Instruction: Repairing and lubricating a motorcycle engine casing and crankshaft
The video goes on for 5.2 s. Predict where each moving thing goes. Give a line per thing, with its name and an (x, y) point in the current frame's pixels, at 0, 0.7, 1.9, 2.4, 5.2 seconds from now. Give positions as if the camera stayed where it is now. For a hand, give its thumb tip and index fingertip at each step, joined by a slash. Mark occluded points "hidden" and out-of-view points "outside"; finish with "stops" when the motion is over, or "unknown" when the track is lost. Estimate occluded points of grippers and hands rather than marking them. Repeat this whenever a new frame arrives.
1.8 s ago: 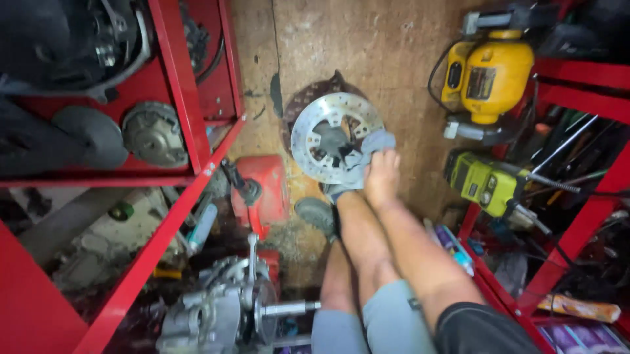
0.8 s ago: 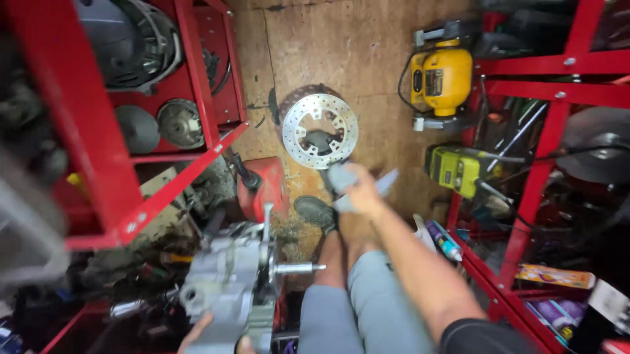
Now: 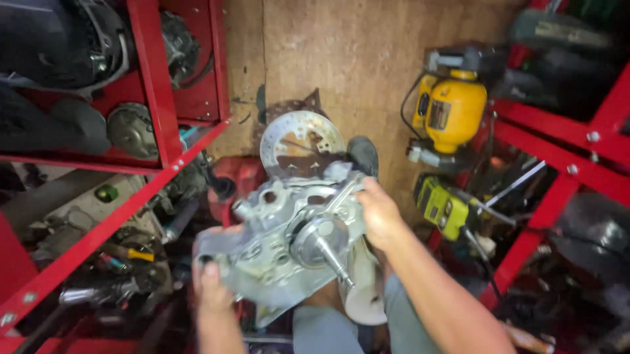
gray cloth rag: (343, 175) (321, 112) (361, 129) (259, 296) hidden
silver engine casing with crankshaft: (285, 244) (296, 180) (281, 196) stops
left hand: (211, 269)/(220, 233) (223, 199)/(239, 181) (221, 206)/(213, 201) (248, 306)/(257, 284) unknown
right hand: (353, 197)/(349, 187) (327, 130)/(320, 114) (394, 125)/(395, 112) (288, 299)/(274, 297) (346, 229)/(340, 204)

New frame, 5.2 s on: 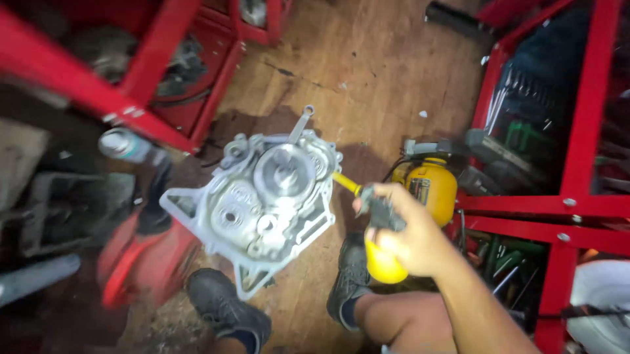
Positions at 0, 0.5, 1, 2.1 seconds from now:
yellow oil can: (384, 246) (380, 205) (377, 200) (373, 192)
right hand: (365, 236)/(364, 193) (369, 205)/(357, 170) (367, 203)/(353, 172) (367, 201)/(350, 172)

